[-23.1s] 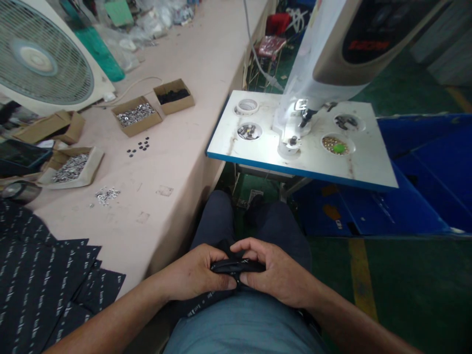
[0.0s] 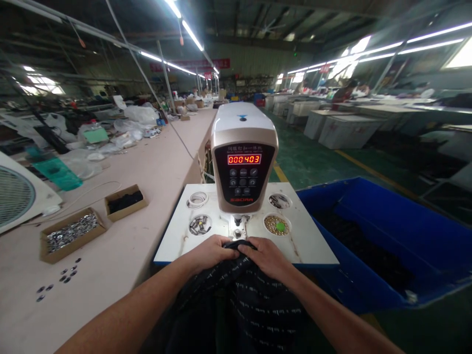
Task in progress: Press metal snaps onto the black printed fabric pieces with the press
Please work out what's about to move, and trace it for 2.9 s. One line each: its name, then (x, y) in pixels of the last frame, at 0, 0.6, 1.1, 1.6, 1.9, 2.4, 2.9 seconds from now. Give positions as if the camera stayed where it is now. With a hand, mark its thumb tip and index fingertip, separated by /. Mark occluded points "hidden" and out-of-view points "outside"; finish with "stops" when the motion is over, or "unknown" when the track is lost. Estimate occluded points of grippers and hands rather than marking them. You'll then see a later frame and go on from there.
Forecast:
black printed fabric piece: (240, 295) (241, 283) stops
left hand: (241, 256)/(239, 256) (239, 233)/(237, 233) (238, 232)/(234, 233) (235, 231)/(231, 230) (232, 227)/(229, 231) (232, 225)/(230, 229) (227, 222)/(228, 231)
right hand: (240, 245)/(243, 255) (240, 225)/(242, 231) (240, 225)/(242, 227) (242, 222)/(243, 226) stops

